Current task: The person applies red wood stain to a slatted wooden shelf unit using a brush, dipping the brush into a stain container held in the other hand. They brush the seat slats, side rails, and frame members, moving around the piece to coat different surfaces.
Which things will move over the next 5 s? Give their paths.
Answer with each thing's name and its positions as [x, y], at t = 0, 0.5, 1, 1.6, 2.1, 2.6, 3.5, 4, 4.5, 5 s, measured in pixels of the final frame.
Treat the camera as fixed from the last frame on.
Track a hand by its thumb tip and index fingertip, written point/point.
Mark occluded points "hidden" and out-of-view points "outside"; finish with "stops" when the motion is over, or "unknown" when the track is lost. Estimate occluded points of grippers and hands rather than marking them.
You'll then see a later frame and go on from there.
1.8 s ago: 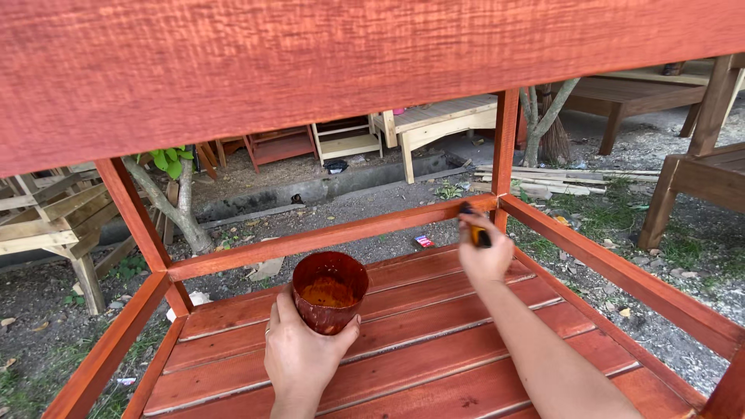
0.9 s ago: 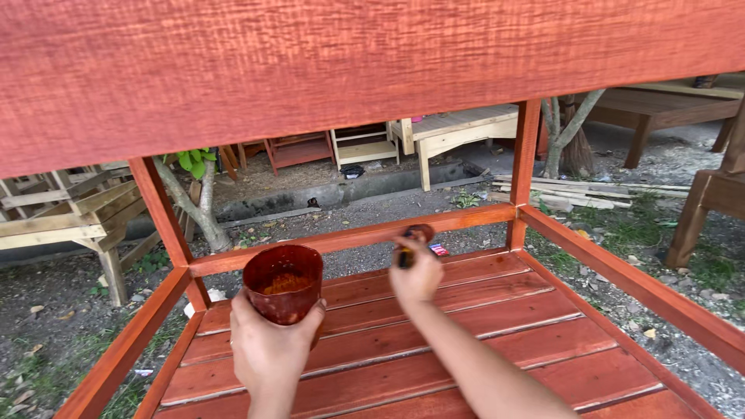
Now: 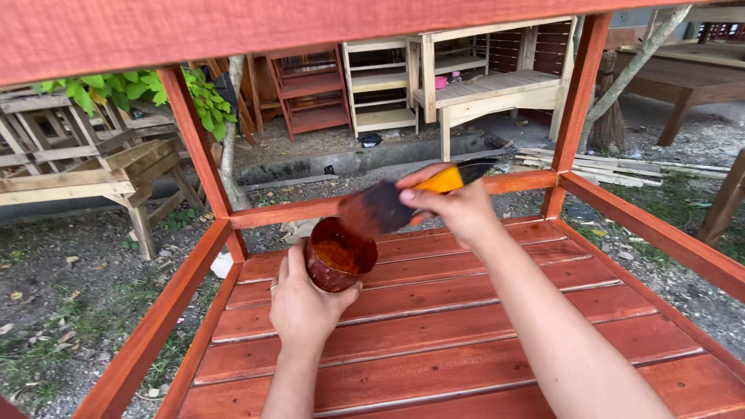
red-stained plastic cup cut from a bottle: [339, 255] [342, 252] [314, 250] [313, 250] [292, 255] [240, 274] [256, 272] [247, 277] [250, 277] [241, 276]
paintbrush with yellow and black handle: [413, 196] [398, 214] [423, 211] [549, 199] [474, 207] [315, 226] [396, 212] [291, 224] [268, 227] [491, 202]
left hand: [358, 289]/[307, 241] [358, 282]/[306, 234] [343, 274]/[276, 246] [342, 276]/[273, 246] [324, 278]/[255, 258] [274, 289]/[197, 275] [287, 291]/[206, 273] [280, 292]/[201, 280] stops
right hand: [406, 202]/[406, 190] [400, 215]/[396, 201] [414, 214]/[412, 202] [538, 190]/[540, 182] [467, 206]/[466, 198] [298, 239]/[290, 220] [379, 220]/[376, 212] [291, 235]/[284, 226] [267, 237]/[261, 226] [488, 211]/[486, 198]

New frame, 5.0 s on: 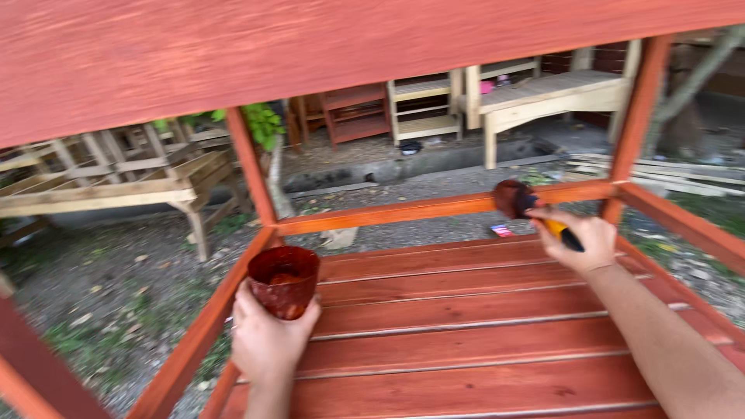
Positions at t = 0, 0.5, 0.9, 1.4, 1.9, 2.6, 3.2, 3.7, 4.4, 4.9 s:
red-stained plastic cup cut from a bottle: [284, 280] [418, 264] [400, 262] [405, 261] [426, 268] [450, 272] [453, 276] [582, 324] [693, 300] [577, 291]
paintbrush with yellow and black handle: [537, 213] [582, 248] [605, 257] [570, 257] [607, 251] [744, 316] [690, 276] outside outside outside
left hand: [317, 294]/[247, 279] [437, 290]/[376, 245] [422, 291]/[362, 249] [427, 289]/[364, 248] [444, 300]/[387, 248] [465, 303]/[408, 246] [470, 314]/[415, 245] [581, 384]/[536, 276] [696, 373]/[625, 258] [589, 337]/[531, 258]
right hand: [534, 223]/[531, 209] [568, 254]/[567, 235] [593, 282]/[587, 260] [559, 270]/[549, 247] [625, 265]/[609, 243] outside/[738, 320] [712, 292]/[699, 274] outside outside outside

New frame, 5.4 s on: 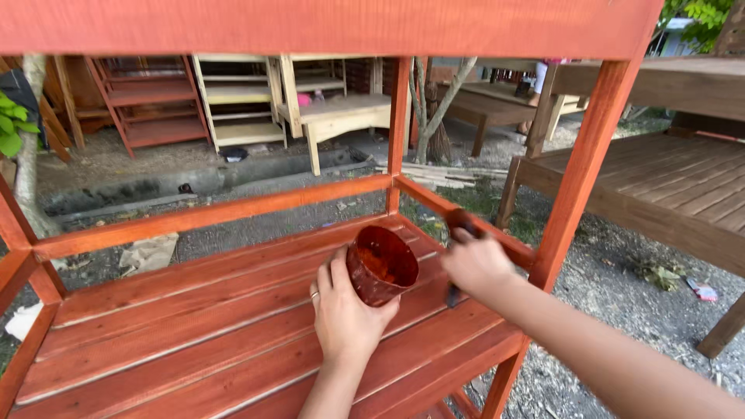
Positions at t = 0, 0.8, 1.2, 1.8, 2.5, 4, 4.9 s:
red-stained plastic cup cut from a bottle: [381, 265] [323, 261] [327, 265] [364, 282] [282, 342] [321, 274] [314, 285]
paintbrush with yellow and black handle: [458, 254] [439, 244] [407, 216] [565, 283] hidden [366, 222] outside
left hand: [394, 295]/[343, 246] [341, 294]/[289, 243] [339, 301]/[292, 246] [379, 311]/[325, 251] [327, 355]/[253, 308] [346, 297]/[281, 262] outside
right hand: [466, 270]/[464, 267] [438, 255]/[438, 250] [405, 230]/[405, 226] [596, 277]/[567, 253] [442, 304]/[426, 276] [363, 227]/[363, 213] outside/[49, 396]

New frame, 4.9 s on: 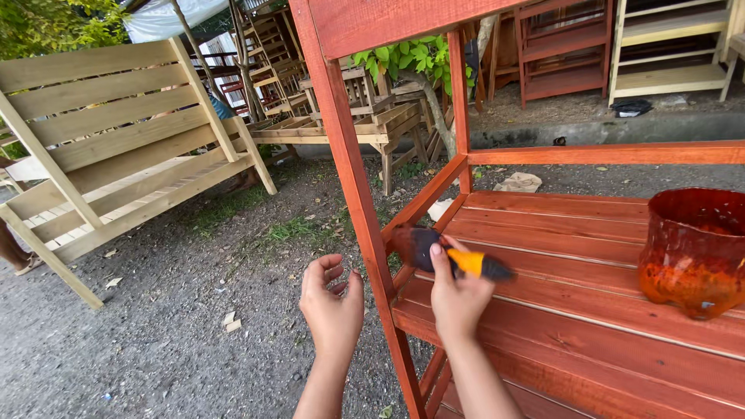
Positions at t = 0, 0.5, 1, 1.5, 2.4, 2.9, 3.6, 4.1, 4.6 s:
paintbrush with yellow and black handle: [451, 256] [426, 241] [434, 237] [466, 195] [503, 191] [506, 182] [512, 185] [499, 195] [466, 249]
left hand: [352, 273]/[340, 261] [345, 268]/[333, 256] [378, 268]/[373, 255] [442, 286]/[434, 265] [446, 275]/[439, 250] [451, 276]/[443, 251] [442, 274]/[433, 253] [447, 272]/[437, 253] [430, 242]/[441, 226]
right hand: [440, 253]/[451, 242] [410, 238]/[423, 234] [418, 229]/[432, 225] [448, 188]/[459, 186] [489, 181]/[496, 175] [497, 169]/[501, 168] [499, 175]/[507, 170] [482, 186]/[491, 179] [448, 244]/[450, 237]

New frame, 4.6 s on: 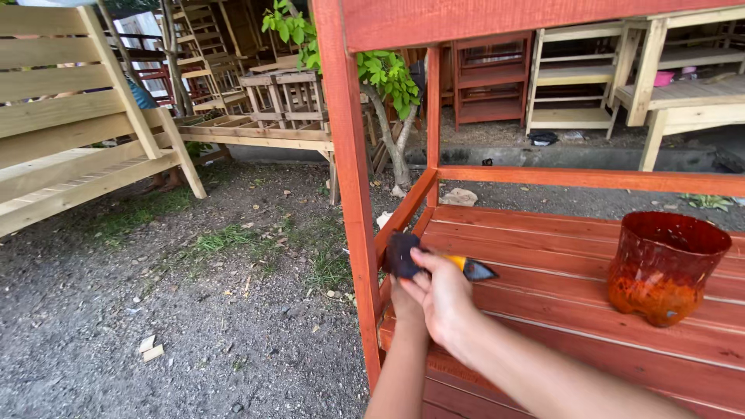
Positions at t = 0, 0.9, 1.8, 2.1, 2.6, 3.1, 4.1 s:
red-stained plastic cup cut from a bottle: [665, 268] [665, 268] [665, 268] [636, 267] [671, 269] [437, 226] [429, 236]
paintbrush with yellow and black handle: [436, 262] [440, 248] [573, 203] [627, 181] [629, 166] [548, 195] [583, 237]
left hand: [396, 255]/[406, 238] [476, 295]/[462, 279] [574, 315]/[509, 245] [675, 316]/[577, 245] [685, 281]/[611, 241] [458, 255]/[397, 225] [447, 270]/[386, 240]
right hand: [420, 257]/[419, 250] [426, 247]/[419, 238] [557, 190]/[544, 188] [614, 163]/[600, 162] [615, 151]/[601, 152] [531, 194]/[534, 186] [573, 250]/[561, 236]

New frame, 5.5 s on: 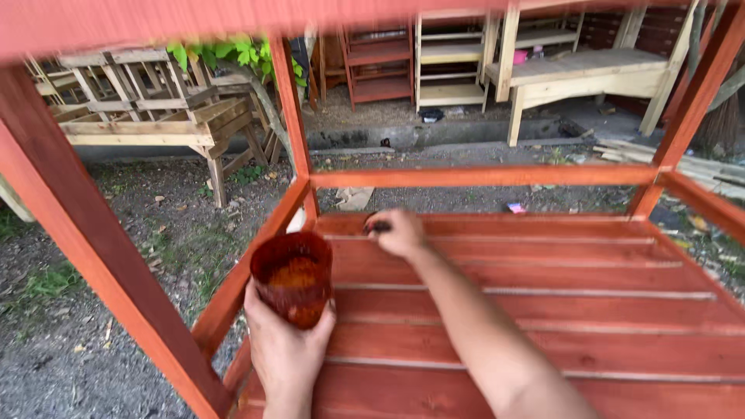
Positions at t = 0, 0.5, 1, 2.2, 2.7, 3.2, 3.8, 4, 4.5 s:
red-stained plastic cup cut from a bottle: [293, 278] [302, 322] outside hidden hidden outside outside outside outside
paintbrush with yellow and black handle: [376, 227] [564, 287] outside hidden hidden outside outside outside outside
left hand: [330, 302]/[252, 278] [342, 366]/[259, 326] outside unknown
right hand: [367, 231]/[366, 220] [554, 294]/[556, 284] outside unknown

